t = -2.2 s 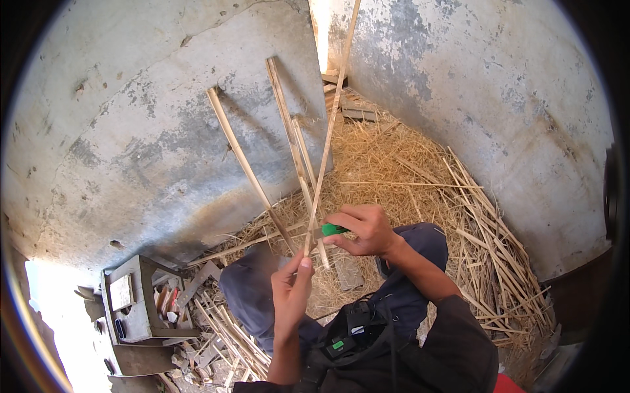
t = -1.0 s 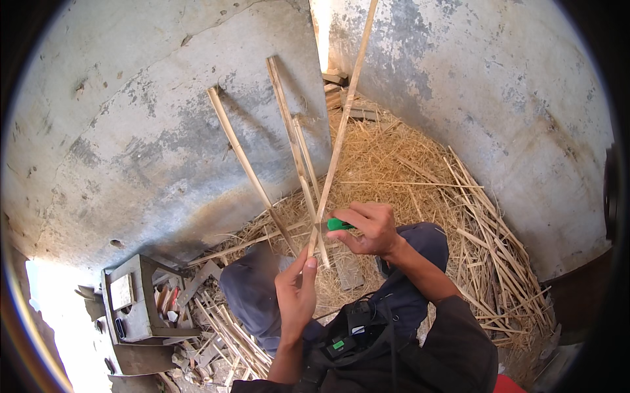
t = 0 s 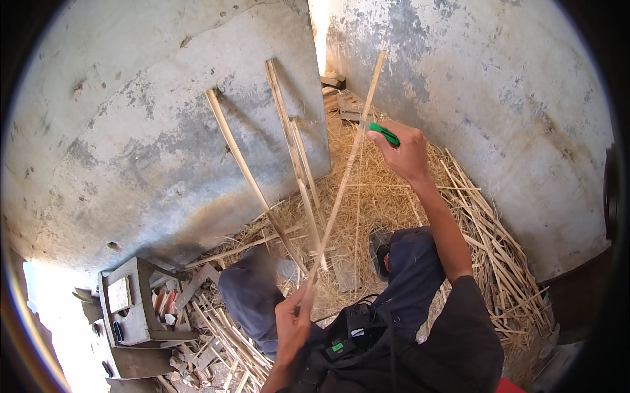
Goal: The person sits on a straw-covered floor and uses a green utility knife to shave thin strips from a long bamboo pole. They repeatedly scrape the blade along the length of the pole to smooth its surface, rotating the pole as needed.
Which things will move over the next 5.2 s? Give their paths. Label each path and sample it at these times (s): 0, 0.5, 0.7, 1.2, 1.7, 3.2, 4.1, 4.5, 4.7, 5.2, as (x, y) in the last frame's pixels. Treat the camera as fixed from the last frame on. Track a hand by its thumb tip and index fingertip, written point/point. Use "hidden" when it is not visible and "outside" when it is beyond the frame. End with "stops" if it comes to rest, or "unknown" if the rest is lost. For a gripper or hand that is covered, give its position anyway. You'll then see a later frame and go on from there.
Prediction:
green utility knife: (383, 134) (414, 85) (413, 99) (347, 206) (327, 243) (337, 220) (342, 226) (341, 236) (335, 236) (345, 221)
long flat bamboo strip: (349, 167) (348, 189) (325, 183) (318, 137) (329, 131) (330, 145) (349, 133) (338, 127) (349, 132) (350, 129)
left hand: (309, 292)/(309, 279) (303, 304)/(307, 295) (291, 296)/(305, 295) (290, 270)/(310, 267) (299, 262)/(313, 268) (294, 269)/(308, 262) (312, 262)/(309, 251) (310, 261)/(309, 250) (315, 262)/(313, 250) (316, 265)/(313, 252)
right hand: (369, 132)/(375, 125) (400, 81)/(408, 82) (401, 96)/(409, 96) (337, 215)/(341, 198) (319, 255)/(320, 237) (328, 230)/(332, 214) (332, 235)/(337, 218) (335, 247)/(337, 229) (330, 248)/(333, 228) (335, 233)/(342, 213)

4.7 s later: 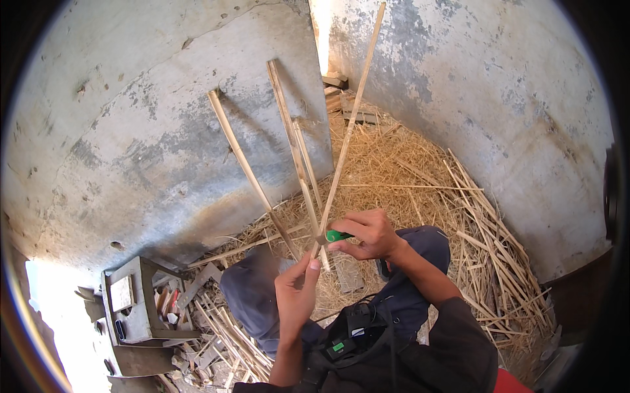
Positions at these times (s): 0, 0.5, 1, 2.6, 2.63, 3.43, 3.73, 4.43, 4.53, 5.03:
green utility knife: (336, 236) (346, 221) (382, 177) (389, 173) (389, 173) (331, 239) (329, 242) (330, 236) (329, 237) (353, 203)
long flat bamboo strip: (349, 133) (350, 130) (365, 161) (368, 169) (369, 169) (343, 127) (342, 126) (338, 127) (337, 126) (343, 144)
left hand: (315, 262)/(313, 250) (316, 265)/(314, 252) (323, 281)/(319, 272) (312, 288)/(327, 284) (312, 288)/(326, 283) (307, 256)/(310, 238) (311, 255)/(306, 245) (312, 257)/(305, 248) (311, 258)/(304, 249) (311, 271)/(304, 265)
right hand: (330, 248)/(333, 228) (335, 233)/(343, 213) (370, 179)/(377, 168) (368, 169)/(363, 171) (368, 169)/(363, 171) (321, 249)/(327, 232) (321, 253)/(327, 236) (321, 249)/(329, 231) (321, 248)/(329, 231) (334, 218)/(343, 204)

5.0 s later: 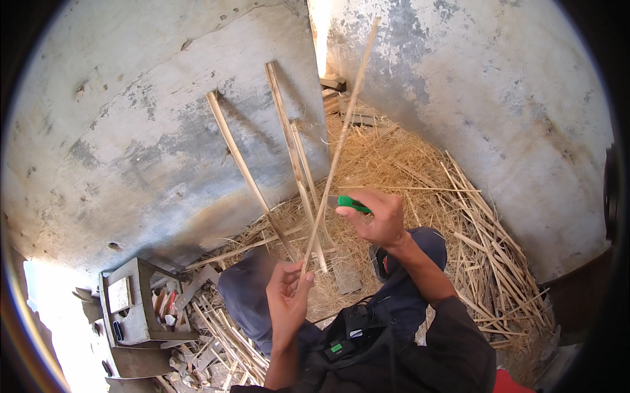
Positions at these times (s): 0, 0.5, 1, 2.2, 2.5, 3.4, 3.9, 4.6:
green utility knife: (350, 203) (343, 218) (345, 219) (363, 160) (365, 133) (378, 135) (375, 152) (435, 140)
long flat bamboo strip: (341, 145) (344, 131) (344, 128) (333, 169) (330, 177) (314, 177) (347, 186) (328, 192)
left hand: (310, 272)/(302, 265) (309, 265)/(307, 246) (314, 252)/(311, 232) (307, 284)/(302, 269) (305, 289)/(302, 275) (288, 280)/(306, 278) (304, 284)/(322, 285) (289, 287)/(304, 288)
right hand: (332, 218)/(341, 205) (332, 228)/(340, 211) (332, 229)/(339, 212) (351, 163)/(357, 153) (356, 131)/(362, 125) (365, 135)/(364, 132) (361, 143)/(352, 141) (439, 116)/(430, 112)

